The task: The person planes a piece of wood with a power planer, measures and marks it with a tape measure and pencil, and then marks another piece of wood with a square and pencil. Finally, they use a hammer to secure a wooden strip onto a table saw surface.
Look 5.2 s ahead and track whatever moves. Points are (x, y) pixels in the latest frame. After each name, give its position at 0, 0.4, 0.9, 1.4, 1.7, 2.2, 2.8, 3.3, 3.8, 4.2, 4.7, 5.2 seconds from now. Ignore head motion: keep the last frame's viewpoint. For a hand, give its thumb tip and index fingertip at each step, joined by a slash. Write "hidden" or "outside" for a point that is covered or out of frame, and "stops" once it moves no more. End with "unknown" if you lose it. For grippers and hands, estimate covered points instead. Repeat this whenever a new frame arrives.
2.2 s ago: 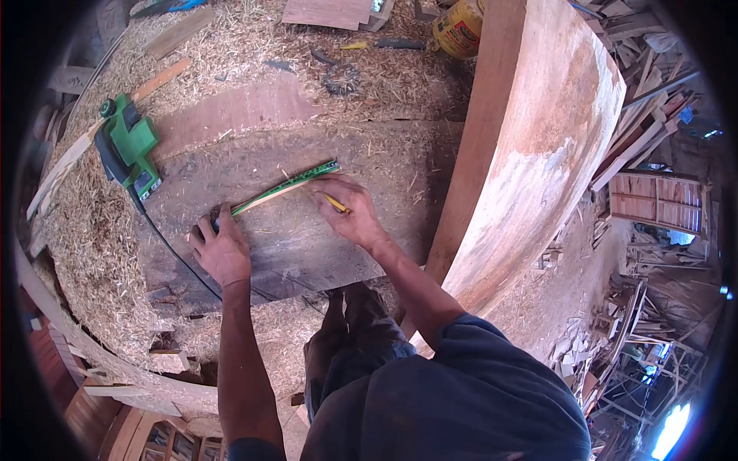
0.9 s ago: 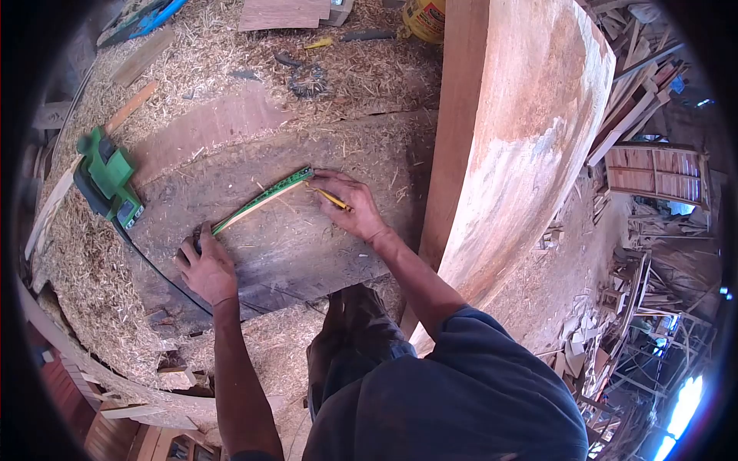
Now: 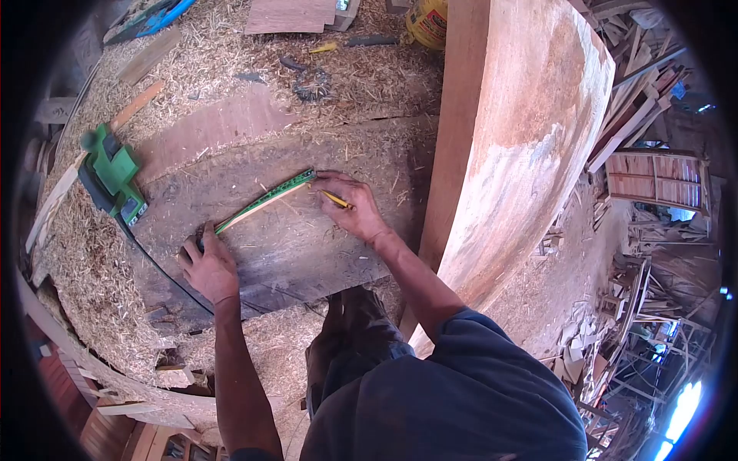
black tape measure with green blade: (206, 236) (205, 236) (205, 237) (205, 236) (205, 236) (205, 236) (205, 234) (204, 221) (383, 54) (422, 30) (414, 23) (406, 22)
yellow pencil: (337, 201) (336, 201) (334, 202) (328, 208) (328, 207) (328, 206) (359, 212) (540, 107) (508, 94) (500, 91) (500, 85) (492, 87)
left hand: (216, 245)/(208, 222) (216, 245)/(208, 222) (216, 244)/(208, 222) (215, 244)/(208, 222) (216, 244)/(208, 222) (215, 244)/(207, 222) (215, 244)/(206, 224) (207, 227)/(203, 210) (385, 54)/(384, 57) (425, 33)/(427, 34) (417, 31)/(425, 28) (410, 32)/(420, 26)
right hand: (321, 201)/(316, 186) (320, 200)/(315, 184) (319, 202)/(315, 186) (317, 208)/(310, 189) (316, 207)/(310, 189) (316, 206)/(309, 189) (342, 208)/(335, 190) (507, 93)/(523, 68) (473, 82)/(515, 46) (470, 81)/(518, 46) (470, 82)/(513, 44) (473, 87)/(501, 43)

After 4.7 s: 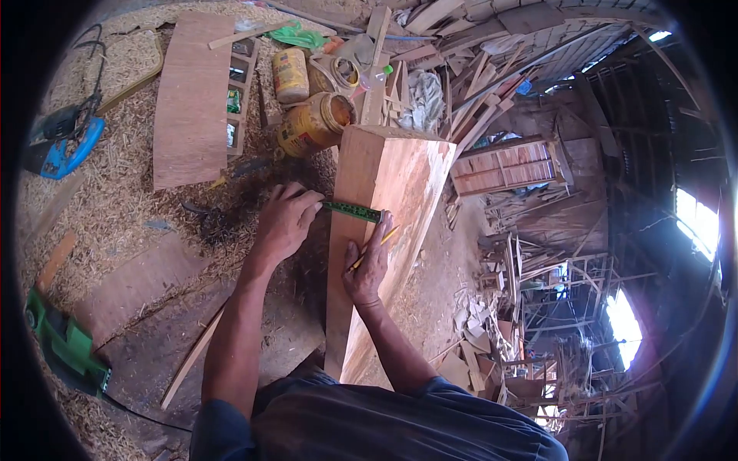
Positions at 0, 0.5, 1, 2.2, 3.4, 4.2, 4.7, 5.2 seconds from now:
black tape measure with green blade: (314, 204) (306, 199) (309, 197) (124, 295) (114, 311) stops
yellow pencil: (375, 248) (370, 248) (371, 247) hidden (378, 251) (372, 281) (281, 353) (260, 347)
metal try square: (158, 225) (158, 225) (158, 225) (158, 225) (198, 332) (222, 351) stops
left hand: (314, 206)/(318, 199) (306, 202)/(312, 194) (307, 200)/(315, 190) (130, 285)/(115, 269) (180, 337)/(166, 325) (201, 348)/(191, 333) stops

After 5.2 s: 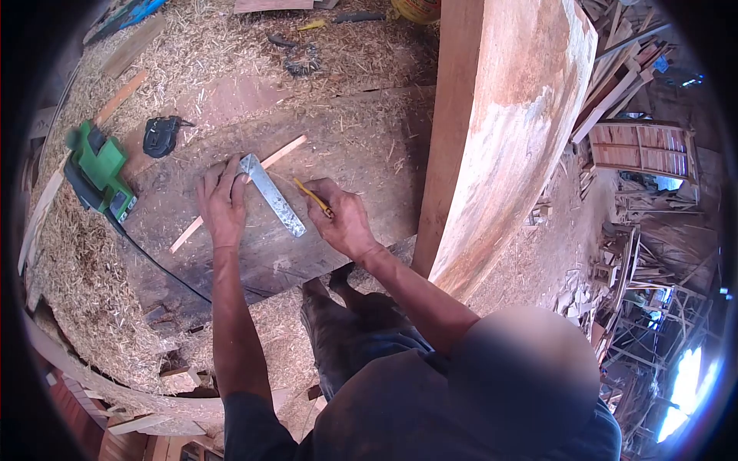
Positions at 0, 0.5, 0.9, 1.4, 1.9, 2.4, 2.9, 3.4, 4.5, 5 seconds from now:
yellow pencil: (312, 197) (282, 183) (336, 194) (365, 186) (319, 154) (330, 158) (340, 163) (310, 149) (608, 329) hidden
metal try square: (270, 192) (269, 192) (274, 187) (297, 173) (297, 173) (297, 174) (302, 171) (301, 170) (217, 148) (217, 148)
left hand: (244, 176)/(238, 156) (243, 177)/(238, 156) (248, 172)/(243, 151) (271, 156)/(266, 136) (271, 155)/(267, 135) (272, 156)/(267, 136) (278, 152)/(270, 133) (278, 151)/(271, 133) (298, 313)/(291, 295) (265, 94)/(264, 92)
right hand: (312, 204)/(309, 190) (277, 187)/(272, 169) (334, 201)/(328, 184) (362, 190)/(359, 181) (324, 163)/(321, 149) (347, 176)/(336, 156) (351, 180)/(344, 159) (326, 174)/(316, 144) (599, 347)/(598, 334) unknown

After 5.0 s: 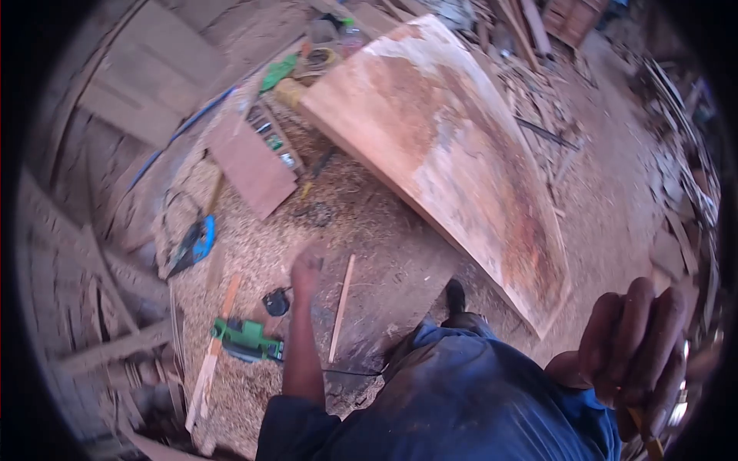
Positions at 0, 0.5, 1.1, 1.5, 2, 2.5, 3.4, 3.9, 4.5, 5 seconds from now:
thin light wooden strip: (343, 308) (343, 308) (343, 308) (343, 308) (354, 286) (459, 322) (588, 352) (591, 331) (549, 414) (567, 434)
yellow and black claw hammer: (314, 176) (314, 176) (307, 234) (418, 303) (526, 358) (548, 411) (587, 346) (565, 324) (561, 382) (552, 431)
left hand: (316, 254)/(315, 252) (305, 217)/(303, 207) (291, 258)/(296, 261) (371, 342)/(373, 328) (373, 309)/(357, 289) (481, 301)/(469, 283) (595, 358)/(591, 358) (576, 334)/(574, 334) (536, 417)/(536, 415) (553, 440)/(554, 438)
right hand: (625, 452)/(630, 436) (616, 456)/(664, 403) (477, 393)/(496, 327) (388, 320)/(383, 308) (507, 353)/(507, 350) (543, 397)/(541, 397) (590, 406)/(588, 399) outside outside outside

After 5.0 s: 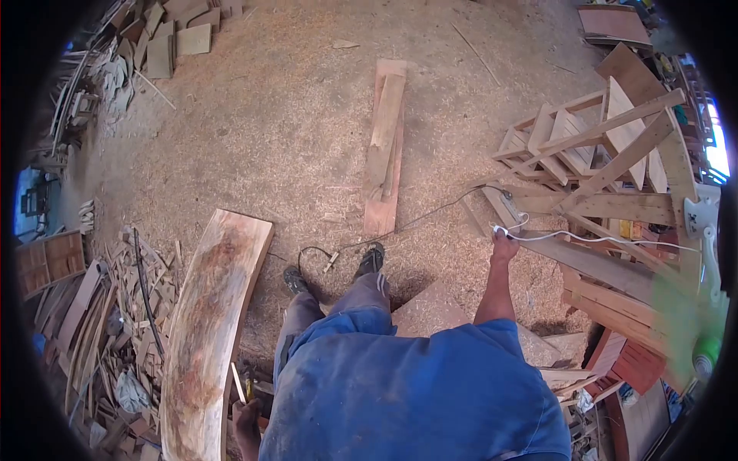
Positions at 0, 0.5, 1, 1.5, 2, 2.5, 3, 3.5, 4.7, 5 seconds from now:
thin light wooden strip: (239, 386) (208, 332) (149, 209) (95, 129) (116, 251) (71, 194) (74, 205) hidden (48, 209) (45, 215)
yellow and black claw hammer: (251, 394) (219, 343) (159, 205) (147, 112) (165, 65) (123, 90) (99, 109) (81, 128) (56, 145) (49, 147)
left hand: (256, 399)/(253, 399) (220, 351)/(221, 353) (174, 210)/(174, 211) (118, 121)/(123, 126) (128, 258)/(131, 264) (84, 195)/(86, 197) (85, 209)/(85, 213) (75, 210)/(75, 213) (55, 212)/(55, 213) (51, 219)/(51, 221)
right hand: (498, 229)/(505, 226) (501, 237)/(508, 239) (311, 158)/(309, 151) (152, 83)/(151, 87) (159, 68)/(159, 69) (128, 115)/(128, 115) (99, 113)/(99, 114) (81, 133)/(82, 133) (54, 143)/(57, 140) (47, 146)/(49, 143)

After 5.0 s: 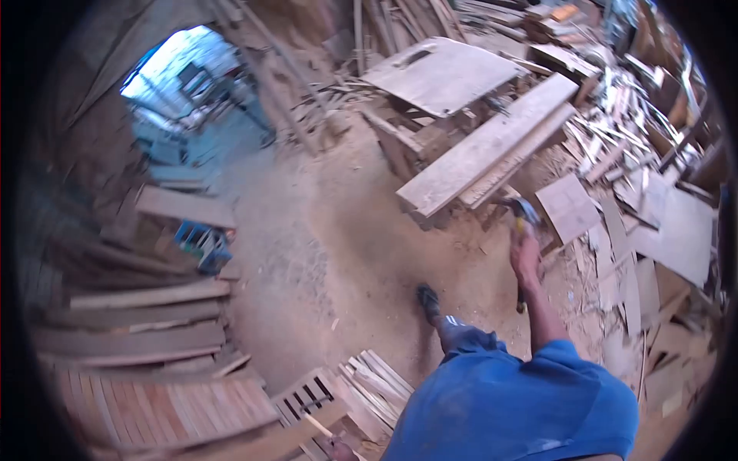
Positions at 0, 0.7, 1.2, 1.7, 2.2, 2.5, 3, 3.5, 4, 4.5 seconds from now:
thin light wooden strip: (330, 434) (259, 280) (240, 200) (295, 120) (353, 84) (364, 85) (390, 82) stops
yellow and black claw hammer: (522, 251) (438, 183) (393, 116) (396, 66) (399, 55) (399, 58) (392, 41) (392, 31) (398, 40) (399, 42)
left hand: (335, 435)/(332, 435) (272, 281)/(270, 283) (239, 191)/(238, 193) (295, 116)/(296, 116) (354, 79)/(360, 76) (364, 78)/(374, 76) (393, 77)/(401, 74) (394, 63)/(400, 57) stops
right hand: (515, 229)/(521, 228) (434, 158)/(442, 167) (398, 99)/(411, 94) (398, 62)/(399, 65) (399, 53)/(404, 54) (399, 53)/(402, 54) (388, 32)/(394, 31) (398, 28)/(397, 31) (403, 33)/(402, 39) (404, 36)/(402, 41)

